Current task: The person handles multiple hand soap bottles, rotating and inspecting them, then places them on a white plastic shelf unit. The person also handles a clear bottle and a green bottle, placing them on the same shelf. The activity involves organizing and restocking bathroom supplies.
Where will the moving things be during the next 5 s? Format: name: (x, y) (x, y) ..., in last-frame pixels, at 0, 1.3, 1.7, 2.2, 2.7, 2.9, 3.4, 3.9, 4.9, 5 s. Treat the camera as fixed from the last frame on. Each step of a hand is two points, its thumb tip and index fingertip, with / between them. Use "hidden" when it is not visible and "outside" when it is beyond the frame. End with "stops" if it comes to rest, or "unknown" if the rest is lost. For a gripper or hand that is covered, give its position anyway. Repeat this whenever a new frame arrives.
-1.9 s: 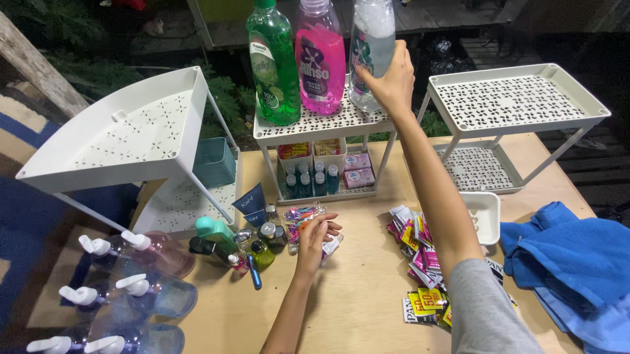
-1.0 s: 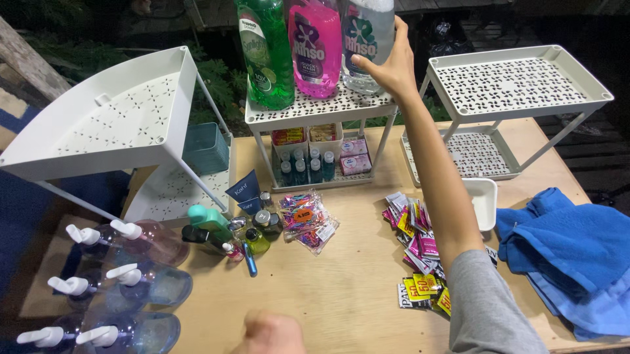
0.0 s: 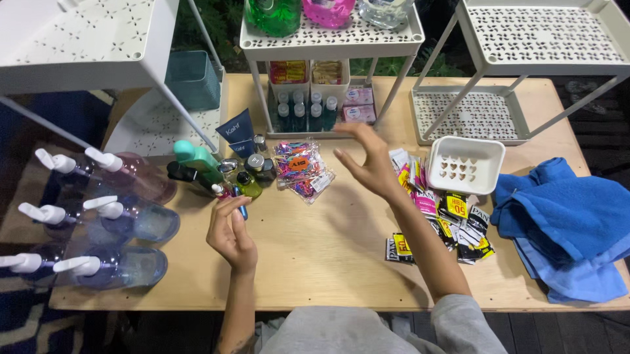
translucent purple pump bottle: (123, 267) (88, 286) (111, 281) (261, 176) (363, 146) (339, 145) (314, 144) (316, 146) (333, 141) (332, 140)
left hand: (236, 209)/(245, 199) (129, 263)/(70, 282) (150, 272)/(99, 272) (285, 155)/(282, 128) (362, 197)/(357, 169) (356, 164)/(316, 119) (304, 139)/(302, 119) (299, 137)/(306, 112) (354, 148)/(316, 100) (352, 146)/(319, 98)
right hand: (335, 151)/(337, 128) (128, 250)/(113, 243) (159, 238)/(141, 232) (317, 171)/(311, 136) (395, 132)/(362, 125) (371, 143)/(370, 115) (352, 140)/(342, 122) (321, 187)/(350, 140) (363, 133)/(370, 102) (359, 138)/(374, 102)

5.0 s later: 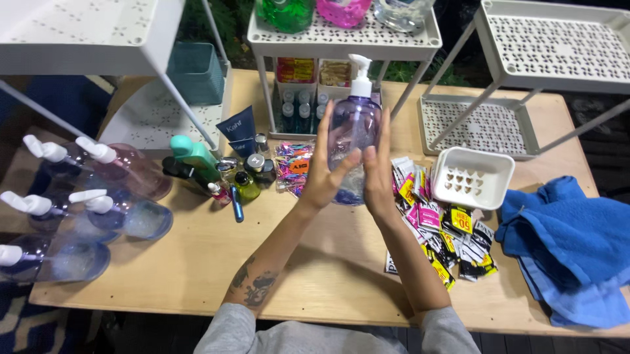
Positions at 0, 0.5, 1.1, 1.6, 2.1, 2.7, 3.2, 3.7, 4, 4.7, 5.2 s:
translucent purple pump bottle: (353, 148) (359, 154) (372, 155) (350, 166) (314, 144) (387, 135) (379, 142) (377, 142) (369, 148) (393, 140) (358, 149)
left hand: (364, 153)/(332, 102) (346, 143)/(342, 105) (381, 202)/(358, 131) (355, 151)/(333, 106) (296, 121)/(291, 93) (335, 261)/(354, 193) (206, 293)/(212, 260) (202, 309)/(212, 259) outside/(238, 290) (387, 183)/(349, 117) (358, 152)/(353, 117)
right hand: (371, 145)/(388, 109) (377, 150)/(402, 105) (396, 139)/(390, 106) (381, 147)/(375, 109) (341, 194)/(345, 153) (402, 130)/(400, 104) (388, 141)/(400, 102) (387, 142)/(397, 103) (379, 148)/(390, 105) (421, 144)/(404, 101) (380, 149)/(403, 104)

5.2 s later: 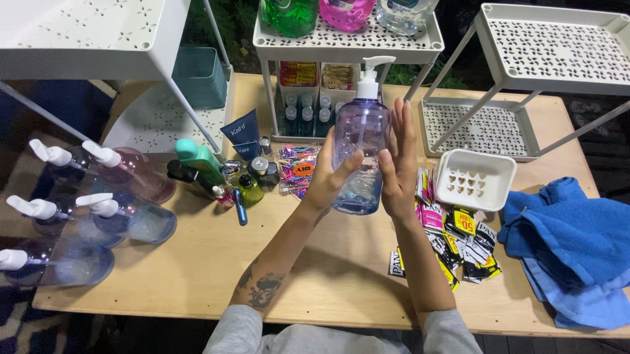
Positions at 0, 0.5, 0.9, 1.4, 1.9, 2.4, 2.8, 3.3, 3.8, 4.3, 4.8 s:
translucent purple pump bottle: (360, 153) (358, 156) (378, 160) (374, 166) (388, 151) (375, 139) (409, 157) (409, 149) (380, 159) (370, 153) (351, 136)
left hand: (361, 156)/(355, 122) (325, 141)/(343, 115) (350, 149)/(354, 125) (353, 160)/(344, 107) (385, 176)/(370, 123) (346, 151)/(340, 119) (358, 152)/(373, 137) (345, 188)/(333, 150) (382, 167)/(359, 112) (360, 153)/(348, 108) (335, 139)/(324, 97)
right hand: (383, 154)/(405, 109) (347, 178)/(393, 122) (378, 164)/(406, 113) (396, 166)/(392, 120) (411, 165)/(435, 124) (383, 200)/(432, 140) (383, 179)/(458, 139) (415, 158)/(436, 113) (390, 170)/(425, 117) (397, 122)/(391, 87) (352, 199)/(361, 166)

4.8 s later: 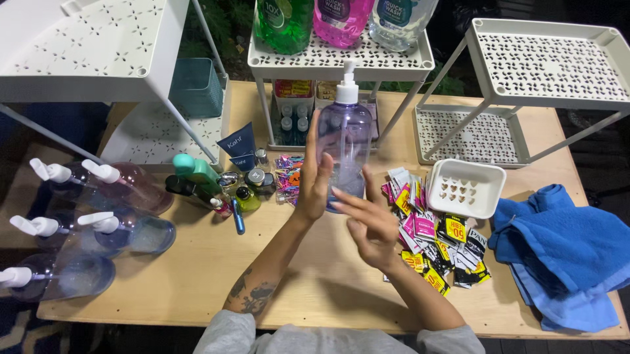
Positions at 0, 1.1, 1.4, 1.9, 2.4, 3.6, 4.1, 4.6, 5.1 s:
translucent purple pump bottle: (344, 152) (379, 156) (352, 163) (351, 171) (312, 122) outside outside outside outside
left hand: (327, 157)/(316, 113) (384, 200)/(370, 157) (368, 200)/(327, 139) (362, 194)/(332, 144) (335, 156)/(289, 102) outside outside outside (9, 128)/outside
right hand: (346, 214)/(354, 182) (403, 165)/(400, 127) (381, 171)/(388, 116) (390, 148)/(370, 110) (323, 194)/(335, 160) (291, 180)/(279, 180) (288, 180)/(277, 180) (293, 167)/(282, 164) (204, 185)/(195, 181)

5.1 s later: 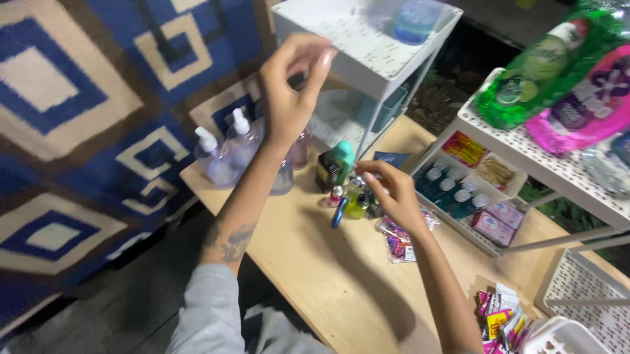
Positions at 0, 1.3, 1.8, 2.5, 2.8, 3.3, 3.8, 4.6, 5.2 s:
translucent purple pump bottle: (281, 177) (371, 200) (466, 266) (474, 245) (472, 246) (475, 249) (486, 258) (475, 260) (491, 259)
left hand: (325, 59)/(325, 49) (371, 206)/(360, 155) (482, 245)/(482, 208) (480, 235)/(473, 198) (471, 219)/(483, 204) (470, 223)/(484, 202) (484, 246)/(482, 207) (516, 263)/(538, 217) (453, 290)/(474, 260)
right hand: (367, 175)/(360, 166) (388, 208)/(400, 170) (493, 262)/(483, 238) (462, 267)/(509, 252) (502, 256)/(515, 234) (442, 260)/(474, 241) (497, 267)/(511, 243) (500, 268)/(495, 244) (531, 272)/(515, 240)

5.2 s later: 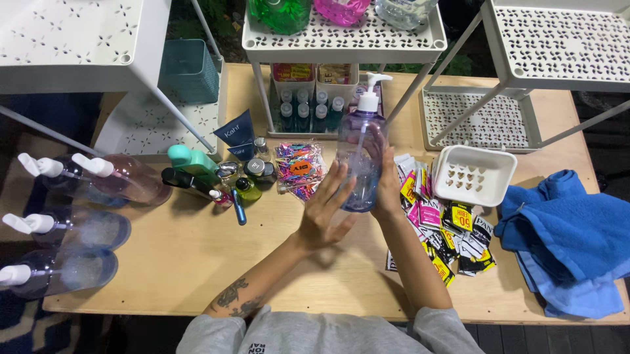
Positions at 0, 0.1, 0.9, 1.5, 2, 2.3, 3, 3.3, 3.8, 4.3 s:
translucent purple pump bottle: (360, 159) (360, 159) (338, 167) (335, 157) (356, 163) (357, 167) (359, 165) (364, 161) (354, 171) (336, 148)
left hand: (353, 205)/(348, 172) (323, 173)/(316, 146) (323, 152)/(337, 141) (309, 144)/(336, 143) (362, 182)/(333, 137) (377, 218)/(351, 166) (378, 180)/(348, 128) (366, 233)/(370, 210) (346, 154)/(360, 130) (309, 132)/(334, 123)
right hand: (391, 147)/(369, 126) (394, 144)/(365, 130) (335, 159)/(350, 116) (364, 171)/(347, 151) (367, 141)/(371, 114) (375, 139)/(367, 118) (364, 150)/(368, 120) (385, 138)/(389, 107) (377, 150)/(378, 110) (344, 218)/(327, 202)

